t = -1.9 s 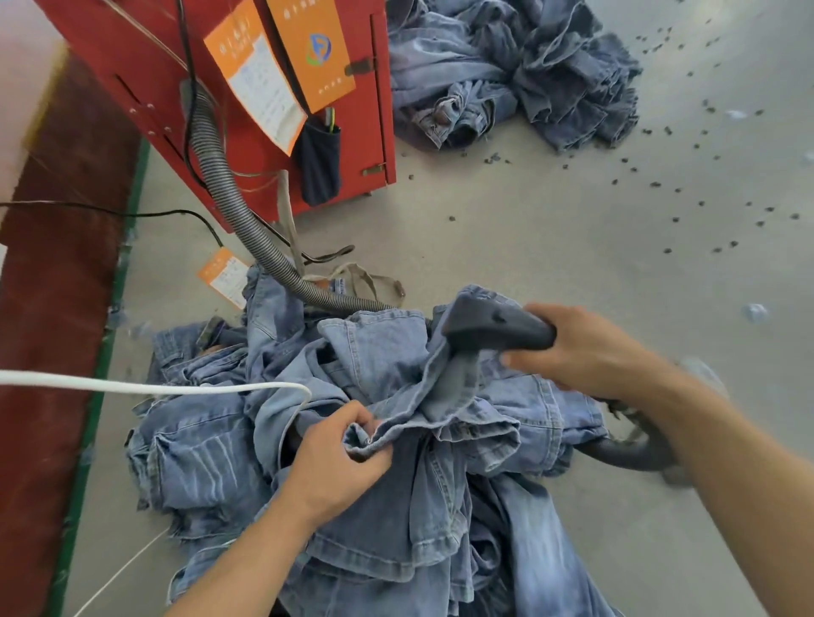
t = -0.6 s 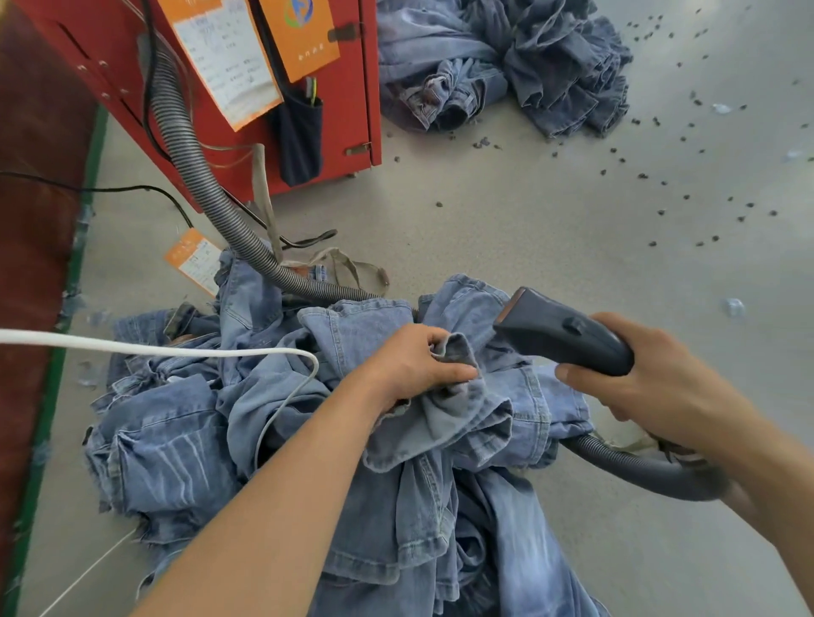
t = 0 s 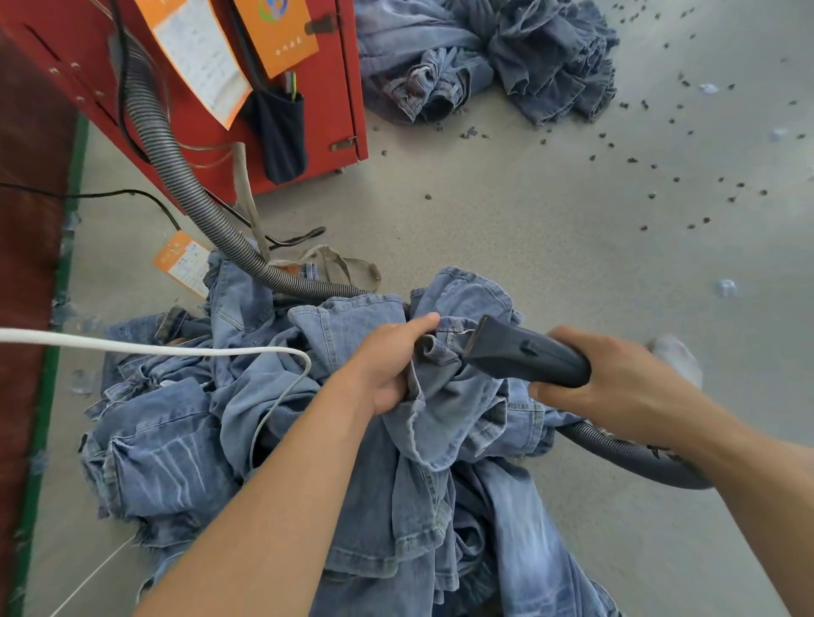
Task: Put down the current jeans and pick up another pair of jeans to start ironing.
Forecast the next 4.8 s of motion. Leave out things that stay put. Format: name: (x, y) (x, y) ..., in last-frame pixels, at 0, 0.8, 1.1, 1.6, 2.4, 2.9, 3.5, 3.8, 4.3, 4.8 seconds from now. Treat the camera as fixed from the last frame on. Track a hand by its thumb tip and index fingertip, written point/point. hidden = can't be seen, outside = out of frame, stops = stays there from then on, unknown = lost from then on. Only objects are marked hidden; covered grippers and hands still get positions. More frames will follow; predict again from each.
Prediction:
black handheld trimmer with hose: (525, 354) (516, 301) (487, 344) (523, 339) (479, 348) (553, 325) (488, 361) (528, 321) (523, 292) (511, 310)
blue jeans: (443, 401) (438, 413) (442, 422) (418, 436) (419, 427) (426, 424) (438, 449) (419, 453) (448, 446) (448, 446)
blue jeans: (343, 328) (343, 328) (343, 328) (343, 328) (343, 328) (343, 328) (343, 328) (343, 328) (356, 332) (372, 323)
left hand: (441, 320)/(454, 335) (431, 332)/(458, 350) (439, 337)/(467, 357) (433, 399)/(372, 374) (385, 379)/(404, 373) (408, 363)/(418, 373) (424, 417)/(413, 431) (416, 454)/(412, 465) (344, 322)/(338, 326) (372, 348)/(375, 329)
right hand: (530, 384)/(538, 368) (510, 336)/(523, 324) (489, 373)/(497, 358) (524, 371)/(536, 360) (484, 381)/(490, 364) (550, 358)/(561, 344) (500, 395)/(503, 377) (533, 356)/(536, 339) (518, 324)/(530, 315) (512, 344)/(516, 326)

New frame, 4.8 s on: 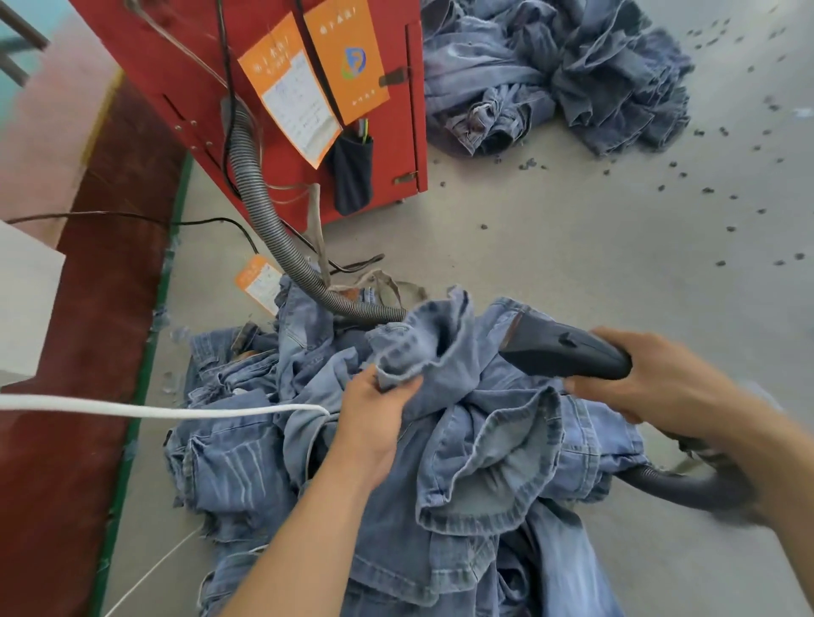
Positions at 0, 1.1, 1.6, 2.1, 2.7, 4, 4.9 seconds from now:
black handheld trimmer with hose: (565, 350) (591, 331) (642, 344) (637, 339) (668, 350) (644, 313) (655, 337)
blue jeans: (426, 354) (443, 473) (472, 483) (464, 484) hidden hidden hidden
blue jeans: hidden (510, 355) (510, 355) (510, 355) (529, 353) (492, 393) (462, 395)
left hand: (423, 375)/(427, 358) (397, 517)/(442, 525) (506, 393)/(474, 442) (447, 457)/(451, 475) (535, 373)/(477, 329) (468, 396)/(475, 379) (437, 362)/(452, 364)
right hand: (565, 384)/(570, 366) (590, 372)/(594, 346) (629, 377)/(644, 364) (628, 369)/(645, 362) (657, 376)/(670, 365) (629, 343)/(647, 312) (644, 369)/(653, 333)

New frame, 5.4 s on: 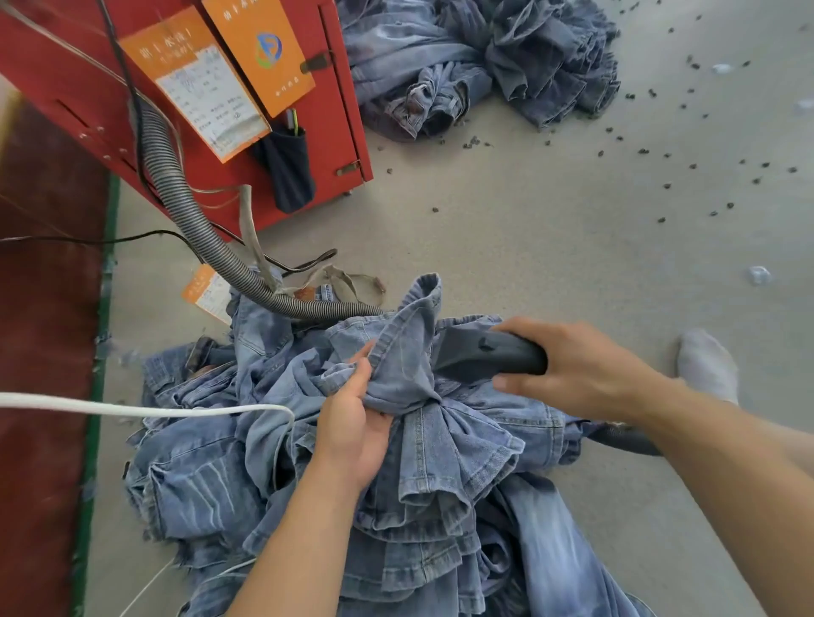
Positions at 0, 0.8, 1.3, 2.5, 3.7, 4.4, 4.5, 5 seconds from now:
black handheld trimmer with hose: (491, 354) (430, 306) (527, 280) (477, 349) (620, 327) (468, 364) (489, 310) (477, 368)
blue jeans: (401, 356) (398, 383) (398, 386) (392, 408) hidden hidden hidden hidden
blue jeans: hidden hidden (484, 356) hidden (490, 359) (424, 402) (422, 390) (429, 408)
left hand: (364, 362)/(386, 349) (367, 378)/(400, 365) (350, 386)/(360, 340) (382, 421)/(403, 365) (465, 360)/(454, 396) (408, 387)/(423, 380) (406, 397)/(422, 378) (432, 412)/(446, 408)
right hand: (492, 379)/(482, 342) (435, 332)/(433, 299) (526, 310)/(527, 277) (482, 377)/(469, 338) (614, 354)/(622, 323) (469, 391)/(458, 342) (486, 344)/(488, 298) (481, 393)/(470, 350)

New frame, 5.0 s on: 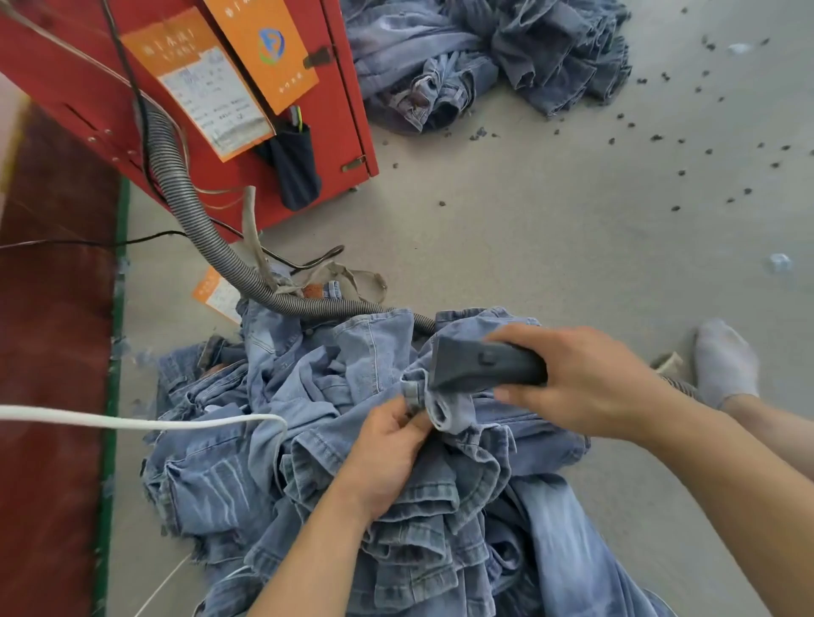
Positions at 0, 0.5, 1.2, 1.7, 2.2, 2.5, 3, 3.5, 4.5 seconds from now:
black handheld trimmer with hose: (487, 364) (545, 309) (553, 348) (588, 262) (630, 327) (708, 184) (588, 340) (510, 415) (510, 405)
blue jeans: (374, 354) (420, 400) (431, 399) (444, 453) hidden hidden hidden hidden hidden
blue jeans: hidden (471, 344) (471, 344) (471, 344) (529, 360) (523, 356) (404, 450) (389, 466) (384, 477)
left hand: (442, 408)/(456, 404) (418, 332)/(357, 303) (403, 386)/(412, 353) (421, 421)/(448, 447) (524, 395)/(478, 340) (467, 413)/(453, 408) (373, 486)/(386, 463) (397, 468)/(409, 438) (399, 437)/(410, 416)
right hand: (491, 389)/(480, 346) (539, 338)/(542, 306) (559, 389)/(535, 333) (578, 285)/(599, 269) (619, 341)/(637, 336) (698, 207)/(746, 175) (584, 377)/(593, 348) (519, 457)/(512, 411) (512, 445)/(513, 404)

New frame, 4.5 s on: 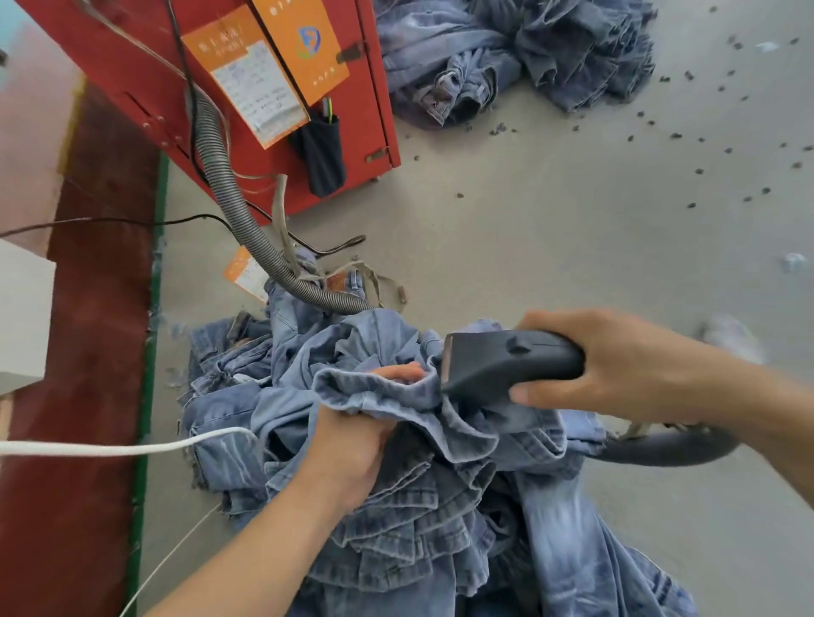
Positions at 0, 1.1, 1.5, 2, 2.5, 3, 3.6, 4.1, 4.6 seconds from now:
black handheld trimmer with hose: (511, 360) (512, 374) (533, 312) (543, 318) (600, 306) (569, 385) (588, 269) (573, 317) (494, 319)
blue jeans: (401, 405) (385, 381) (419, 394) (389, 356) (423, 419) hidden hidden hidden hidden
blue jeans: hidden hidden hidden hidden (495, 342) (461, 318) (438, 321) (431, 342) (450, 395)
left hand: (412, 393)/(422, 377) (398, 397)/(396, 367) (424, 376)/(425, 388) (378, 370)/(392, 356) (449, 373)/(423, 397) (436, 341)/(403, 372) (406, 358)/(413, 338) (428, 368)/(405, 365) (407, 424)/(401, 412)
right hand: (511, 392)/(515, 361) (511, 404)/(511, 369) (524, 345)/(538, 319) (535, 350)/(548, 325) (591, 331)/(607, 315) (577, 409)/(579, 386) (577, 293)/(596, 283) (564, 346)/(576, 326) (492, 343)/(501, 328)

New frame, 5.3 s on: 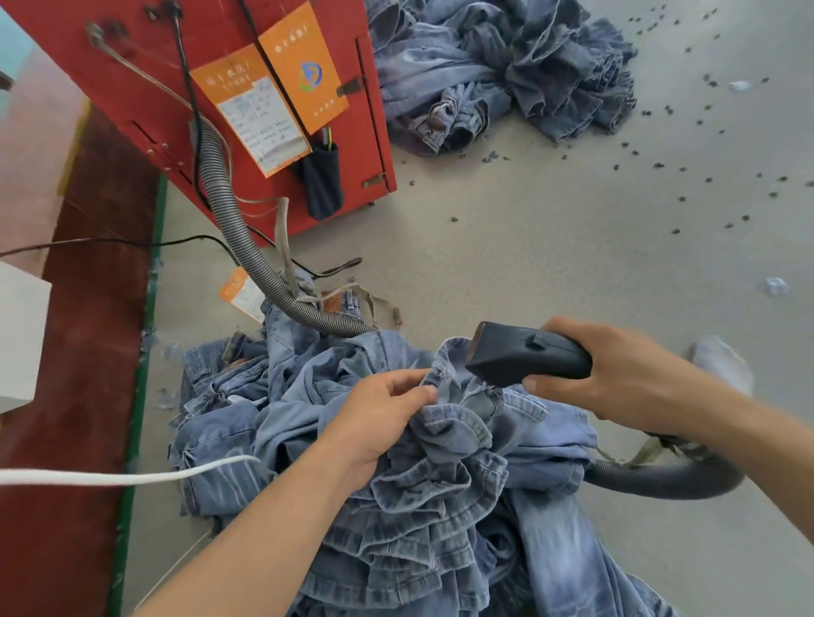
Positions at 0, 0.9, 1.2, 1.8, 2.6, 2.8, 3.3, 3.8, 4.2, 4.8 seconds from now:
black handheld trimmer with hose: (528, 354) (510, 332) (582, 327) (502, 369) (457, 396) (513, 256) (585, 377) (511, 408) (554, 403) (510, 400)
blue jeans: (455, 407) (456, 380) (459, 375) (468, 370) (369, 386) (384, 373) (374, 376) (366, 377) (362, 378) (360, 382)
left hand: (436, 388)/(445, 379) (419, 396)/(435, 385) (422, 392)/(434, 374) (442, 395)/(470, 391) (353, 403)/(367, 363) (392, 391)/(377, 371) (469, 442)/(449, 408) (461, 450)/(447, 407) (469, 442)/(451, 386) (463, 445)/(448, 415)
right hand: (525, 380)/(534, 363) (505, 356)/(517, 342) (572, 352)/(587, 338) (502, 397)/(512, 374) (461, 423)/(466, 397) (506, 281)/(520, 267) (584, 399)/(591, 383) (524, 429)/(534, 411) (555, 429)/(561, 408) (516, 417)/(531, 404)

